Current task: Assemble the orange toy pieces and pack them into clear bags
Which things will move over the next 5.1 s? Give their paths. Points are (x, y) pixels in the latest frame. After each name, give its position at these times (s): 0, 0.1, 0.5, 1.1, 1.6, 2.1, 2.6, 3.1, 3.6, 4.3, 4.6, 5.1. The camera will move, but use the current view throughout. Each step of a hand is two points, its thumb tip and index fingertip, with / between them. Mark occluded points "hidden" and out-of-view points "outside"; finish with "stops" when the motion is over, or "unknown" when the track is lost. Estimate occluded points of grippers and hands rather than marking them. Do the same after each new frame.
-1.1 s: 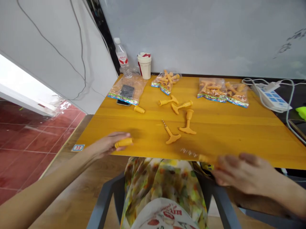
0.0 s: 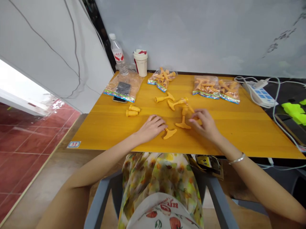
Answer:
orange T-handle corkscrew: (196, 118) (175, 114) (169, 124) (168, 123) stops
orange T-handle corkscrew: (183, 123) (183, 123) (183, 122) (185, 128) (173, 121) (177, 140) (182, 117) (186, 119) stops
orange T-handle corkscrew: (173, 104) (173, 104) (173, 104) (173, 104) (173, 104) (173, 104) (173, 104) (172, 103) (169, 119) (166, 187) (184, 157) (188, 109)
orange plastic sheath: (185, 111) (185, 111) (180, 115) (173, 121) (166, 127) (156, 136) (147, 125) (140, 116) (136, 114) stops
orange plastic sheath: (183, 101) (183, 101) (183, 101) (183, 101) (183, 101) (183, 101) (183, 101) (171, 113) (157, 126) (148, 185) (136, 162) (137, 114)
left hand: (163, 129)/(167, 127) (164, 129)/(165, 127) (165, 130)/(167, 123) (172, 133)/(178, 124) (172, 130)/(170, 116) (161, 139)/(156, 135) (142, 121)/(141, 118) (140, 121)/(140, 114) (157, 125)/(161, 117) (155, 203)/(149, 191) (145, 163)/(145, 167) (142, 122)/(144, 113)
right hand: (189, 120)/(189, 119) (176, 125)/(177, 122) (186, 116)/(180, 115) (182, 130)/(178, 127) (169, 135)/(163, 123) (177, 148)/(176, 152) (183, 127)/(184, 122) (176, 102)/(173, 101) (168, 134)/(166, 121) (181, 195)/(176, 190) (192, 156)/(190, 158) (184, 114)/(184, 114)

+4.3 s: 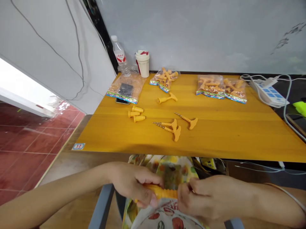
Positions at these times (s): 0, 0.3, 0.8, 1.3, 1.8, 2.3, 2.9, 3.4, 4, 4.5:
orange T-handle corkscrew: (173, 132) (173, 132) (173, 132) (173, 132) (173, 132) (173, 132) (173, 132) (173, 130) (188, 125) (187, 122)
orange T-handle corkscrew: (171, 125) (171, 125) (171, 125) (171, 125) (171, 125) (171, 125) (171, 125) (169, 117) (168, 114) (167, 113)
orange T-handle corkscrew: (190, 122) (190, 122) (190, 122) (190, 122) (190, 122) (190, 122) (189, 122) (181, 117) (179, 114) (177, 110)
orange T-handle corkscrew: (171, 193) (189, 161) (192, 110) (187, 109) (187, 107) (187, 107) (187, 107) (187, 107) hidden hidden
orange T-handle corkscrew: (172, 97) (172, 97) (172, 97) (171, 96) (185, 150) (205, 121) (187, 113) hidden hidden hidden
orange plastic sheath: (138, 109) (138, 109) (138, 109) (138, 109) (138, 109) (138, 109) (138, 109) (141, 105) (148, 100) hidden
orange plastic sheath: (134, 114) (134, 114) (134, 114) (134, 114) (134, 114) (134, 114) (134, 114) (140, 111) (145, 108) hidden
orange plastic sheath: (139, 118) (139, 118) (139, 118) (139, 118) (139, 118) (139, 118) (138, 120) (139, 119) (145, 113) (148, 110)
orange plastic sheath: (152, 191) (140, 165) (140, 116) (140, 121) (139, 126) (139, 126) (139, 126) (137, 131) (157, 106) (157, 106)
orange plastic sheath: (163, 100) (163, 100) (163, 100) (164, 119) (165, 150) (129, 110) hidden hidden hidden hidden
left hand: (160, 212)/(153, 197) (149, 167)/(148, 170) (145, 124)/(147, 114) (163, 100)/(162, 98) (168, 150)/(168, 148) (134, 108)/(134, 107) (144, 115)/(144, 103) (139, 136)/(144, 110) (147, 119)/(150, 103) (156, 117)/(157, 100)
right hand: (187, 201)/(181, 195) (198, 160)/(196, 162) (188, 115)/(188, 115) (192, 109)/(190, 107) (190, 174)/(191, 167) (203, 132)/(205, 131) (184, 120)/(181, 113) (173, 130)/(172, 111) (175, 119)/(173, 108) (178, 115)/(177, 104)

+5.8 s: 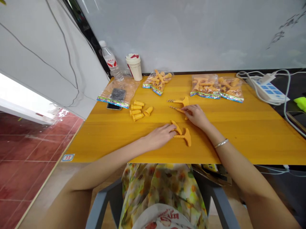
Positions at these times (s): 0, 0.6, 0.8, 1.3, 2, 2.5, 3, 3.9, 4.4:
orange T-handle corkscrew: (183, 136) (190, 127) stops
orange T-handle corkscrew: (176, 128) (180, 120) stops
empty clear plastic bag: (119, 92) (119, 92) (119, 92) (120, 92) (130, 66) (139, 77) stops
left hand: (171, 135)/(175, 134) (150, 112)/(151, 108) (150, 111)/(150, 106) (104, 97)/(102, 99) (135, 79)/(139, 79) (127, 94)/(121, 87) (125, 102)/(112, 90) (112, 97)/(111, 100) (115, 111)/(108, 99)
right hand: (185, 111)/(181, 111) (189, 108)/(186, 106) (190, 108)/(187, 107) (191, 108)/(189, 107) stops

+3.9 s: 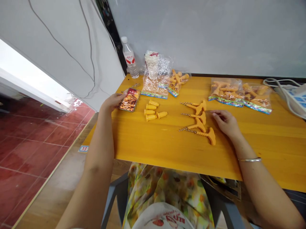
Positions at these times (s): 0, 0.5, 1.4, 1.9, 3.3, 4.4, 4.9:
left hand: (129, 94)/(127, 97) (130, 108)/(124, 96) (129, 103)/(123, 94) (116, 94)/(114, 89) (120, 95)/(116, 89) unknown

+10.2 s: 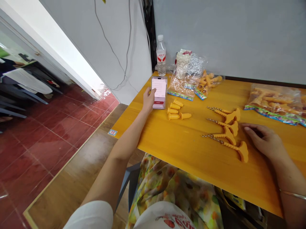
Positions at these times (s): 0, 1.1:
left hand: (156, 87)/(153, 93) (162, 93)/(155, 90)

